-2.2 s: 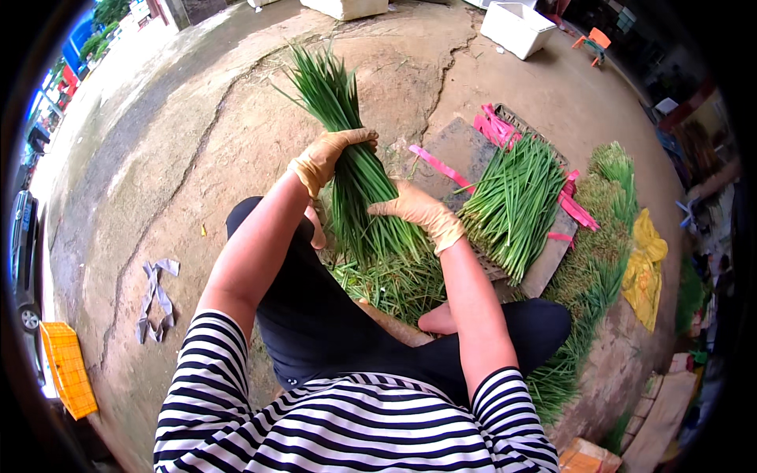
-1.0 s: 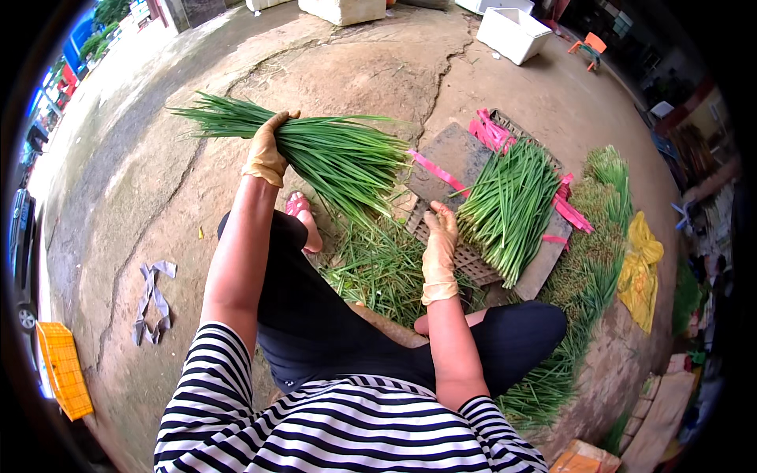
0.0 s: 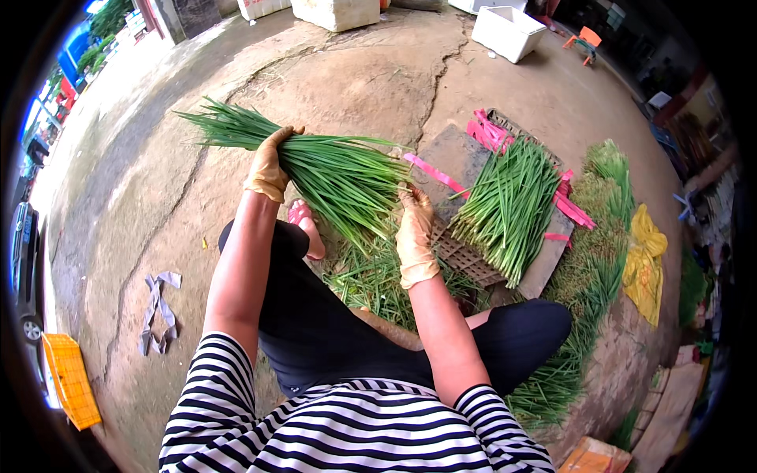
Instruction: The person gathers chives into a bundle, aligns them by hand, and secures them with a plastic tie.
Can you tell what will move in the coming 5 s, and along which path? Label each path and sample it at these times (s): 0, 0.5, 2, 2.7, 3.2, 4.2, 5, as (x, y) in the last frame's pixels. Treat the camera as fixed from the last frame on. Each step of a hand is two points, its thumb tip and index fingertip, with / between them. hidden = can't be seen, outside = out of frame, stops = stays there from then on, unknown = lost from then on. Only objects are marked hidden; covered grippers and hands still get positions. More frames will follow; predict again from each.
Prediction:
bunch of green chives: (307, 158) (307, 159) (298, 151) (303, 156) (303, 151) (282, 148) (293, 150)
left hand: (289, 125)/(300, 129) (290, 126)/(300, 130) (285, 122)/(294, 126) (281, 125)/(294, 126) (265, 127)/(274, 122) (242, 128)/(250, 121) (255, 127)/(264, 122)
right hand: (402, 186)/(400, 185) (405, 187)/(401, 188) (396, 208)/(402, 209) (390, 195)/(391, 190) (370, 199)/(380, 187) (493, 196)/(484, 189) (385, 170)/(384, 168)

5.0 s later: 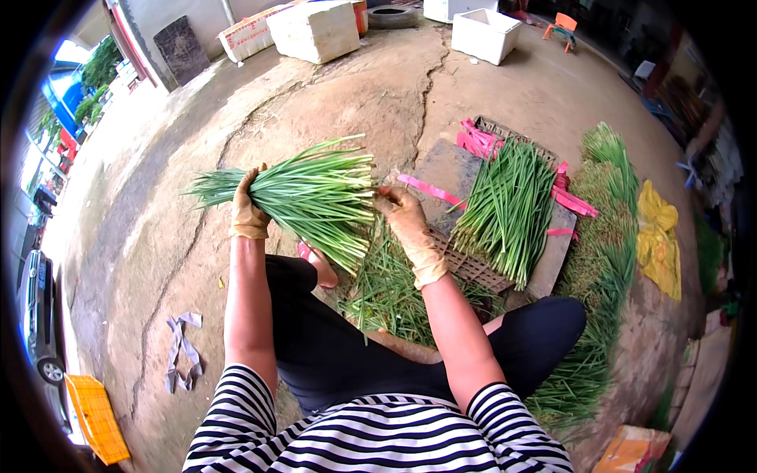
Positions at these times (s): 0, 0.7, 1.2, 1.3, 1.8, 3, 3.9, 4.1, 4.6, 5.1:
left hand: (251, 172)/(258, 167) (240, 174)/(248, 167) (244, 170)/(253, 163) (246, 170)/(255, 162) (247, 170)/(255, 162) (244, 171)/(251, 164) (259, 167)/(266, 163) (253, 165)/(260, 162) (250, 169)/(258, 164) (285, 166)/(288, 165)
right hand: (374, 197)/(374, 194) (380, 266)/(382, 252) (371, 292)/(373, 284) (375, 279)/(378, 261) (384, 227)/(378, 232) (372, 209)/(365, 214) (365, 196)/(368, 184) (406, 195)/(401, 188) (356, 232)/(355, 213) (396, 209)/(405, 191)

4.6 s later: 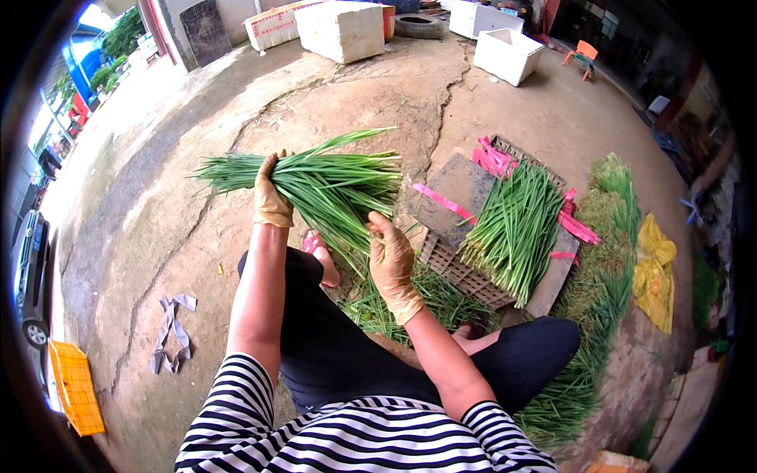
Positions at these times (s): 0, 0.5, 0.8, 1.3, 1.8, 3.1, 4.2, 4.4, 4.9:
bunch of green chives: (310, 181) (312, 185) (353, 190) (385, 211) (394, 194) (404, 221) (409, 220) (413, 221) (421, 225)
left hand: (273, 155)/(281, 151) (310, 157)/(313, 157) (367, 178)/(367, 172) (400, 214)/(415, 194) (411, 184)/(412, 182) (426, 228)/(424, 228) (428, 233)/(427, 231) (436, 222)/(432, 221) (440, 226)/(434, 225)
right hand: (373, 233)/(376, 214) (415, 215)/(425, 199) (362, 248)/(387, 202) (388, 256)/(383, 235) (399, 249)/(393, 221) (500, 190)/(494, 205) (545, 171)/(527, 183) (471, 212)/(469, 204) (431, 226)/(427, 214)

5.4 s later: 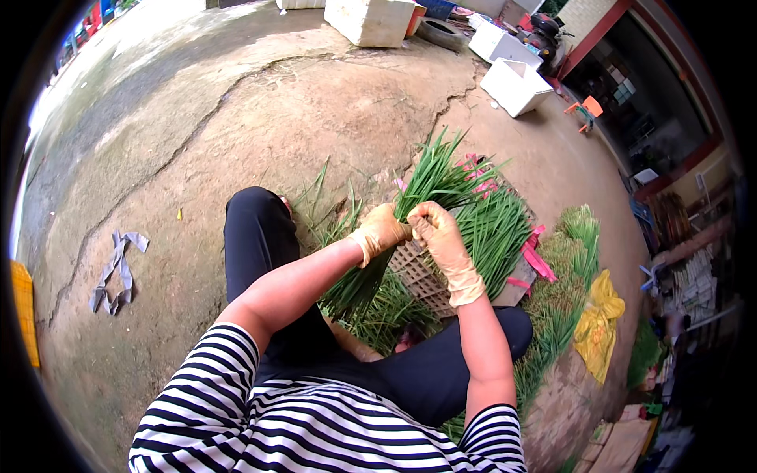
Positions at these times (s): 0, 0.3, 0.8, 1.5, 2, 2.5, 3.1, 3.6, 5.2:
bunch of green chives: (396, 219) (391, 206) (399, 224) (403, 207) (398, 209) (401, 217) (401, 220) (404, 209) (328, 160)
left hand: (417, 230)/(409, 226) (413, 200)/(406, 197) (421, 217)/(426, 211) (420, 221)/(427, 207) (412, 230)/(413, 219) (412, 245)/(418, 231) (416, 246)/(419, 232) (420, 235)/(423, 222) (322, 129)/(328, 134)
right hand: (414, 220)/(417, 222) (390, 255)/(398, 226) (400, 264)/(386, 249) (400, 253)/(385, 242) (471, 202)/(474, 192) (470, 199)/(464, 200) (464, 202)/(459, 201) (488, 201)/(480, 202) (415, 306)/(418, 297)

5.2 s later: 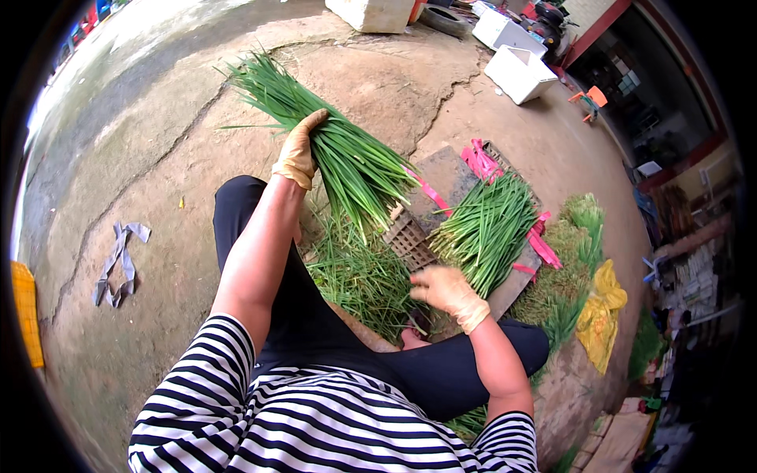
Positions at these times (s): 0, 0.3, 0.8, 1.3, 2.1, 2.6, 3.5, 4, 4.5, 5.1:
bunch of green chives: (331, 142) (352, 161) (360, 169) (366, 171) (366, 169) (358, 161) (394, 179) (404, 187) (398, 193) (363, 184)
left hand: (325, 111)/(331, 116) (346, 125)/(351, 132) (357, 133)/(362, 140) (364, 134)/(369, 142) (368, 138)/(372, 145) (358, 132)/(364, 139) (411, 183)/(415, 182) (421, 181)/(431, 174) (355, 242)/(368, 217) (357, 277)/(366, 261)
right hand: (420, 290)/(423, 281) (435, 225)/(425, 210) (419, 243)/(417, 233) (437, 236)/(439, 231) (395, 255)/(393, 246) (403, 270)/(411, 264) (386, 240)/(395, 206) (411, 233)/(390, 214) (386, 204)/(374, 194) (365, 230)/(359, 214)

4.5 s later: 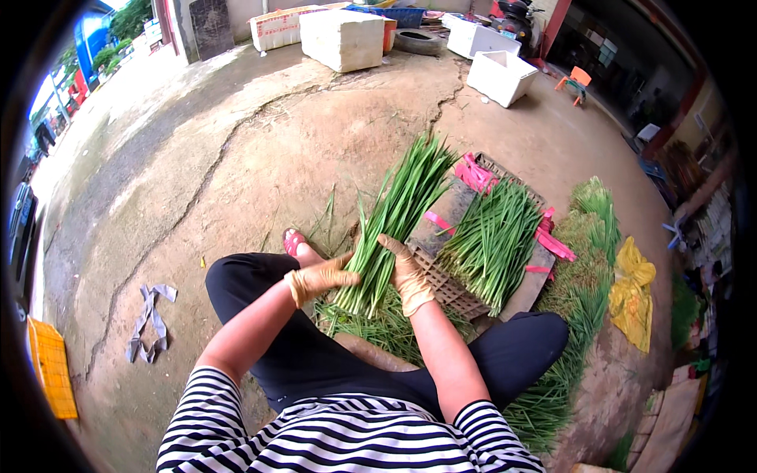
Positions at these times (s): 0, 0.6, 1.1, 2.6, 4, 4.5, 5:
bunch of green chives: (392, 225) (360, 222) (357, 233) (366, 228) (371, 216) (378, 218) (377, 221)
left hand: (358, 276)/(370, 252) (370, 309)/(377, 292) (364, 309)/(376, 297) (365, 322)/(375, 301) (369, 316)/(375, 294) (372, 315)/(380, 297) (368, 315)/(373, 296)
right hand: (381, 237)/(371, 229) (367, 264)/(362, 250) (362, 291)/(364, 277) (387, 221)/(390, 214) (392, 183)/(398, 185) (407, 181)/(400, 185) (514, 169)/(488, 181)

